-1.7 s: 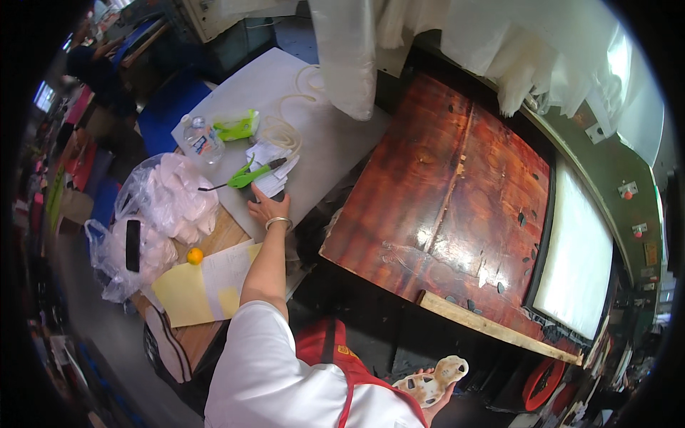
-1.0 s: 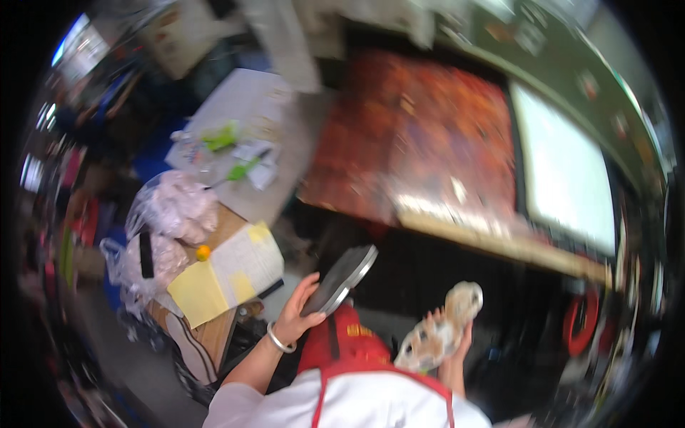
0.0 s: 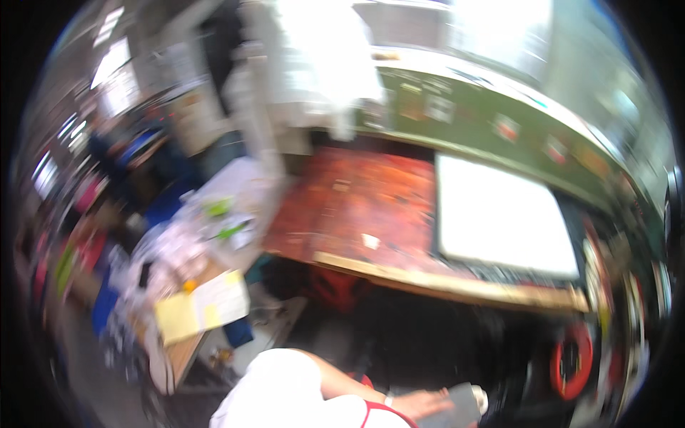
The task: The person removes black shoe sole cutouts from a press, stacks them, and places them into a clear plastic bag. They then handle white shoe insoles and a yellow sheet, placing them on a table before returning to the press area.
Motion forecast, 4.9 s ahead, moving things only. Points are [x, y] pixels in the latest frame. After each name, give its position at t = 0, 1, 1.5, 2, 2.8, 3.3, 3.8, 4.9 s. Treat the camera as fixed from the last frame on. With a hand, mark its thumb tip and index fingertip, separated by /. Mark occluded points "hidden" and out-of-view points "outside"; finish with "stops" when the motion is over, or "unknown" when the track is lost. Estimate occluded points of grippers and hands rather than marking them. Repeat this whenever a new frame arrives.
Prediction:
beige sole-shaped cutting die: [478, 399] outside outside [597, 406] [592, 406] [590, 422] [588, 427] hidden
stack of dark gray sole cutouts: [455, 409] outside outside [581, 416] [576, 410] [577, 421] [577, 425] hidden
sole-shaped cutting die with orange and blue pads: [595, 273] [595, 273] [592, 284] [590, 263] [579, 266] [578, 263] [576, 262] outside
left hand: [428, 426]/[451, 404] [555, 377]/[564, 367] [597, 318]/[604, 286] [601, 252]/[601, 250] [581, 259]/[591, 269] [580, 259]/[589, 265] [584, 260]/[588, 260] outside

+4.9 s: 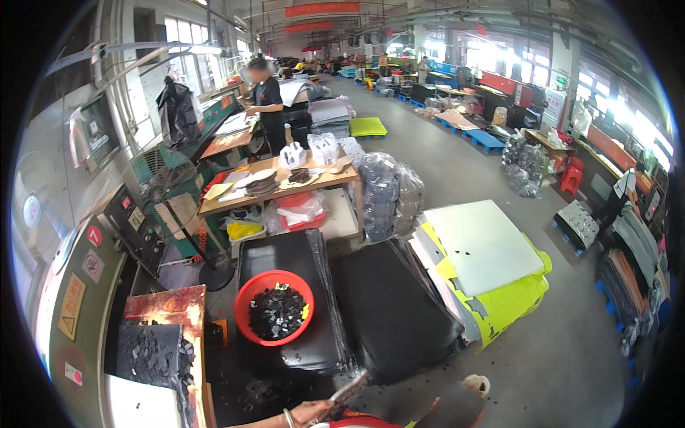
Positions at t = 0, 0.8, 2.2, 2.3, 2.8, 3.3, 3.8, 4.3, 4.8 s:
beige sole-shaped cutting die: [475, 386] [553, 392] [615, 269] [616, 264] [599, 215] [563, 175] [519, 146] [476, 129] [440, 117]
stack of dark gray sole cutouts: [455, 409] [526, 408] [609, 278] [610, 273] [599, 226] [566, 186] [525, 155] [482, 136] [448, 124]
sole-shaped cutting die with orange and blue pads: [349, 388] [508, 310] [542, 192] [539, 193] [544, 191] [515, 166] [492, 146] [446, 130] [421, 121]
left hand: [332, 401]/[338, 402] [466, 345]/[466, 350] [533, 199]/[531, 191] [533, 199]/[530, 192] [540, 198]/[535, 193] [513, 172]/[506, 170] [486, 159]/[483, 156] [441, 139]/[438, 139] [417, 131]/[413, 133]
right hand: [479, 391]/[453, 381] [554, 394]/[541, 383] [608, 259]/[596, 259] [608, 254]/[596, 255] [596, 213]/[585, 216] [570, 178]/[560, 180] [526, 147]/[516, 150] [480, 127]/[475, 135] [445, 116]/[438, 122]

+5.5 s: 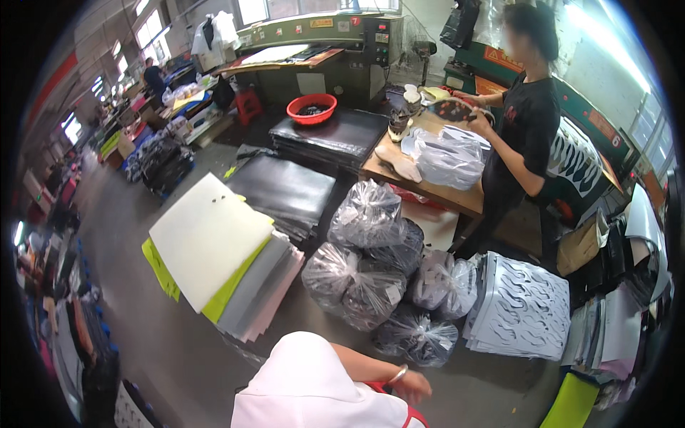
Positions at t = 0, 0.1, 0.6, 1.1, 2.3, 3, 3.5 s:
beige sole-shaped cutting die: hidden hidden hidden outside [124, 267] [124, 210] [145, 172]
stack of dark gray sole cutouts: hidden hidden hidden outside [127, 288] [121, 227] [137, 188]
left hand: [426, 392]/[427, 394] [417, 422]/[422, 419] outside outside/[286, 427] [149, 364]/[151, 362] [130, 301]/[134, 301] [128, 241]/[130, 244]
right hand: [499, 399]/[481, 375] [504, 402]/[485, 379] [502, 416]/[476, 402] outside/[344, 411] [128, 272]/[130, 280] [125, 214]/[124, 219] [142, 176]/[143, 180]

